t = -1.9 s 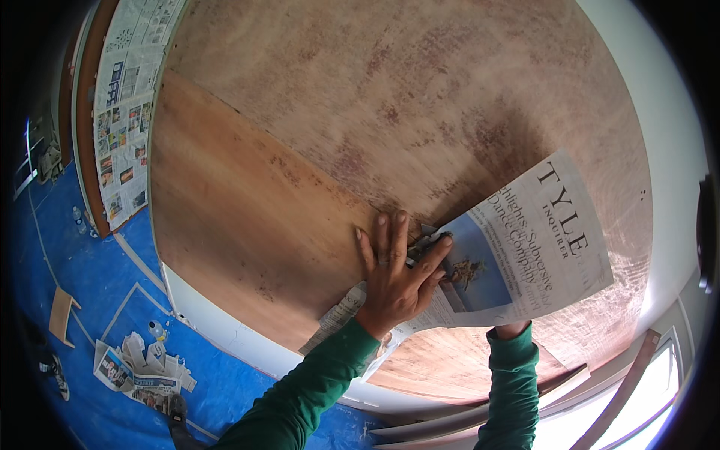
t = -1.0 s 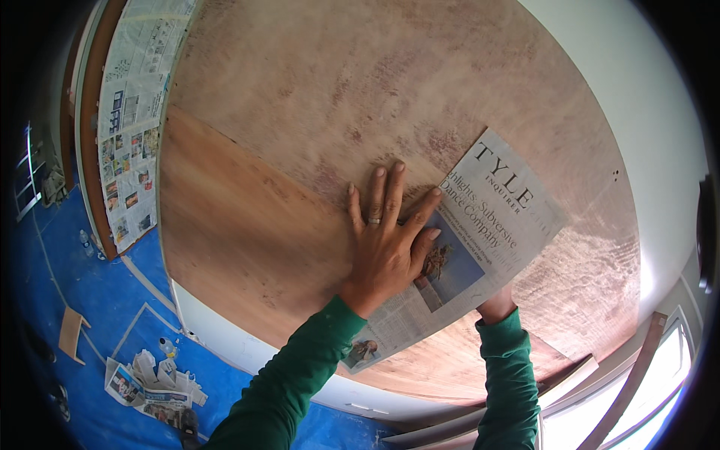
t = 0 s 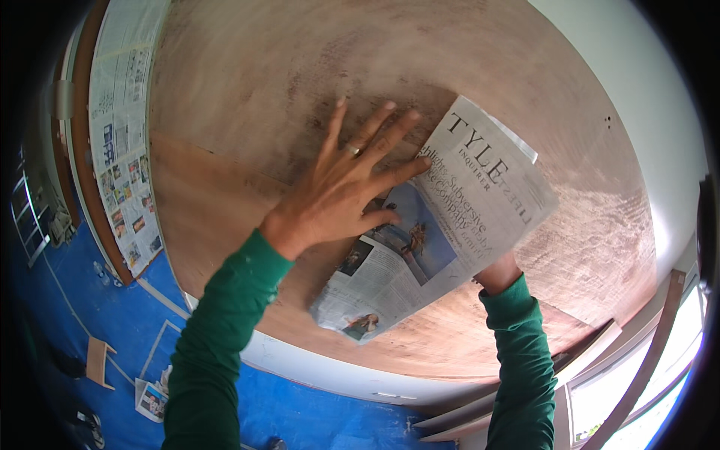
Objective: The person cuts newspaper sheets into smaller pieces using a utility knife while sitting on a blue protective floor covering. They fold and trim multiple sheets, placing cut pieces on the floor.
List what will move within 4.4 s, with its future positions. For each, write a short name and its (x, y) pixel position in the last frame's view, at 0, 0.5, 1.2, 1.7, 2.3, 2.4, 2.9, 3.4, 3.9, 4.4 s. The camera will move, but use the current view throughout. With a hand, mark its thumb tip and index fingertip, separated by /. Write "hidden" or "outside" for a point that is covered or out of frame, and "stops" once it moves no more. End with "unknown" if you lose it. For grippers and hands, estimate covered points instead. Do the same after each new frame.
Lifestyle newspaper sheet with colour photos: (439, 223) (436, 219) (436, 216) (434, 217) (431, 219) (428, 219) (446, 196) (413, 187) (348, 195) (352, 189)
yellow and black utility knife: hidden hidden hidden hidden hidden hidden hidden (379, 164) (399, 146) (408, 133)
left hand: (391, 215)/(427, 166) (386, 231)/(429, 150) (385, 234)/(427, 162) (385, 235)/(428, 162) (388, 234)/(424, 159) (389, 230)/(421, 157) (415, 238)/(412, 130) (364, 163)/(357, 138) (282, 105)/(282, 89) (352, 108)/(380, 62)
right hand: (439, 225)/(439, 198) (445, 232)/(446, 206) (447, 229)/(451, 201) (442, 228)/(447, 198) (483, 245)/(482, 222) (473, 247)/(473, 223) (406, 195)/(398, 170) (383, 171)/(374, 151) (400, 155)/(406, 136) (401, 149)/(436, 111)

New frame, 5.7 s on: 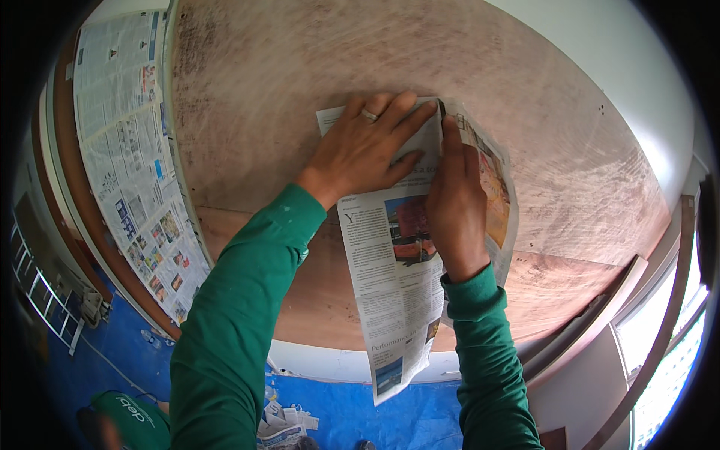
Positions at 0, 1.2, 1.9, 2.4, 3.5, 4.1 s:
Lifestyle newspaper sheet with colour photos: (407, 231) hidden (416, 225) (414, 223) (418, 218) (421, 219)
yellow and black utility knife: (443, 121) (447, 150) (451, 159) (444, 176) (440, 210) (456, 248)
right hand: (445, 171)/(451, 121) (443, 204)/(454, 151) (442, 217)/(454, 162) (435, 231)/(453, 176) (439, 254)/(447, 211) (452, 264)/(475, 231)

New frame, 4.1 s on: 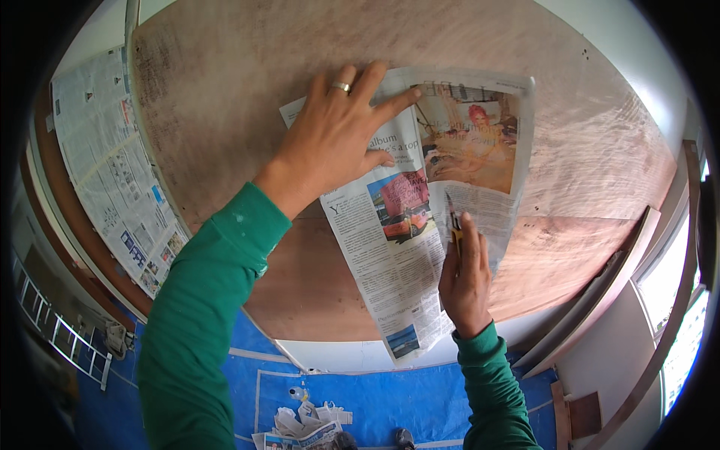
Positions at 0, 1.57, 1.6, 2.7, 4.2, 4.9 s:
Lifestyle newspaper sheet with colour photos: (414, 202) (301, 396) (301, 406) outside outside outside
newspaper piece with orange portrait photo: hidden (409, 307) (404, 318) (307, 444) outside (305, 441)
yellow and black utility knife: (456, 228) (448, 272) (441, 286) (330, 430) outside outside
left hand: (384, 150)/(413, 92) (264, 389)/(257, 381) (273, 403)/(265, 397) outside outside outside
right hand: (455, 245)/(472, 207) (444, 290)/(442, 268) (440, 303)/(436, 282) (334, 440)/(321, 425) outside outside

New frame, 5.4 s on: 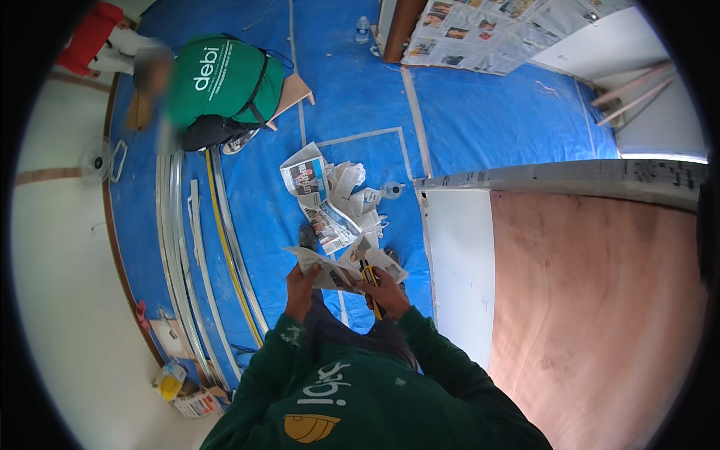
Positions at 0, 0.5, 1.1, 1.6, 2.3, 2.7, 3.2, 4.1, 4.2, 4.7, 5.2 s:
Lifestyle newspaper sheet with colour photos: (335, 271) (361, 266) (370, 233) (374, 223) (392, 224) (390, 214) stops
newspaper piece with orange portrait photo: (380, 261) (367, 232) (358, 211) (362, 207) (363, 220) hidden hidden hidden hidden (362, 212) (362, 212)
yellow and black utility knife: (369, 276) (397, 257) (392, 222) (388, 215) hidden hidden hidden hidden hidden (405, 233) (405, 233)
left hand: (316, 266)/(316, 261) (341, 261)/(339, 261) (389, 317)/(382, 310) (379, 318)/(374, 313) (362, 259)/(356, 252) (322, 342)/(328, 333) (311, 367)/(317, 363) (316, 362)/(321, 358) (316, 350)/(322, 345) (301, 266)/(302, 261) (338, 255)/(337, 249)
right hand: (356, 284)/(361, 277) (390, 272)/(395, 248) (396, 225)/(391, 216) (393, 219)/(389, 209) (379, 235)/(379, 231) (317, 317)/(311, 314) (325, 362)/(321, 358) (325, 273)/(321, 269) (341, 250)/(337, 246) (388, 222)/(385, 215) (399, 251)/(395, 243)

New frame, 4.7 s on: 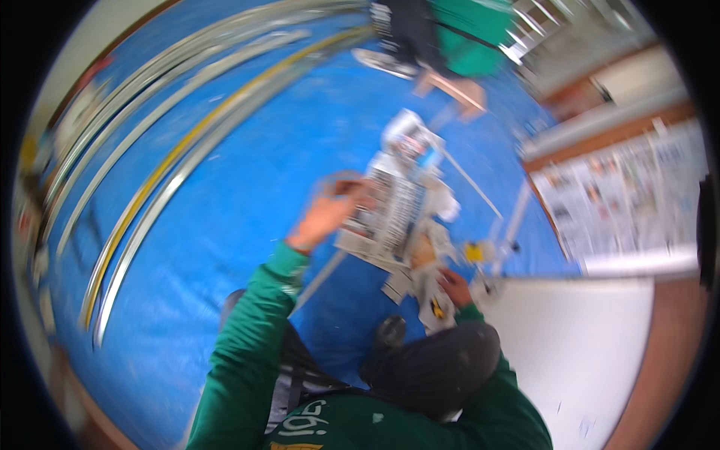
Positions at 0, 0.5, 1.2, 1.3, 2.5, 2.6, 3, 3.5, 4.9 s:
large newspaper sheet with blue sports banner: (391, 191) (391, 191) (391, 191) (391, 191) (384, 236) (381, 242) (375, 248) (368, 255) (337, 253)
left hand: (369, 192)/(373, 191) (351, 259)/(355, 251) (337, 260)/(345, 252) (335, 261)/(344, 252) (357, 270)/(329, 236) (349, 277)/(328, 250) (350, 294)/(335, 270) (334, 298)/(321, 283) (271, 250)/(259, 250)
right hand: (439, 281)/(439, 272) (473, 318)/(463, 305) (442, 324)/(429, 327) (438, 307)/(432, 306) (324, 292)/(322, 290) (321, 304)/(320, 303) (311, 311)/(311, 308) (312, 323)/(298, 316) (383, 235)/(385, 233)

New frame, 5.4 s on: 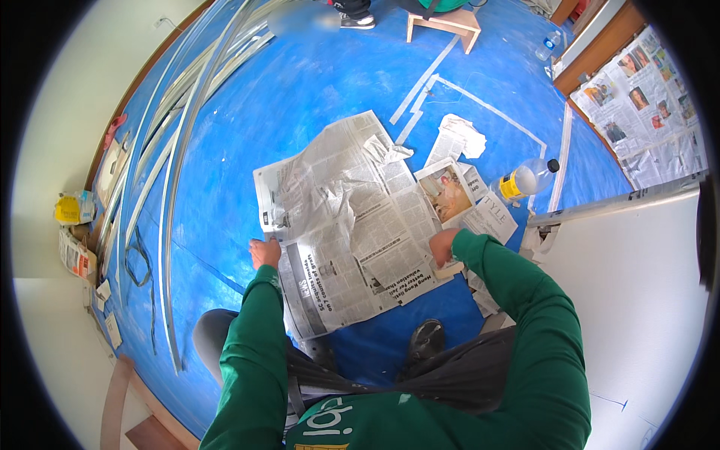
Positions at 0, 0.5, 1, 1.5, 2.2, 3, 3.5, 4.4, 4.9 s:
large newspaper sheet with blue sports banner: (349, 231) (361, 235) (366, 242) (381, 238) (389, 244) (390, 237) (365, 230) (324, 214) (339, 199)
clear plastic bottle with yellow label: (524, 180) (524, 180) (524, 180) (524, 180) (524, 180) (523, 183) (541, 171) (498, 179) (498, 179)
left hand: (272, 236)/(265, 244) (307, 243)/(297, 241) (319, 248)/(308, 246) (321, 245)/(308, 242) (321, 252)/(307, 248) (299, 242)/(285, 241) (259, 224)/(248, 220) (239, 140)/(228, 136) (226, 142)/(214, 136)
right hand: (441, 266)/(443, 259) (382, 228)/(359, 199) (371, 228)/(362, 217) (413, 166)/(413, 158) (475, 163)/(473, 157) (533, 162)/(539, 156) (556, 124)/(559, 120) (424, 216)/(412, 124) (458, 111)/(468, 88)

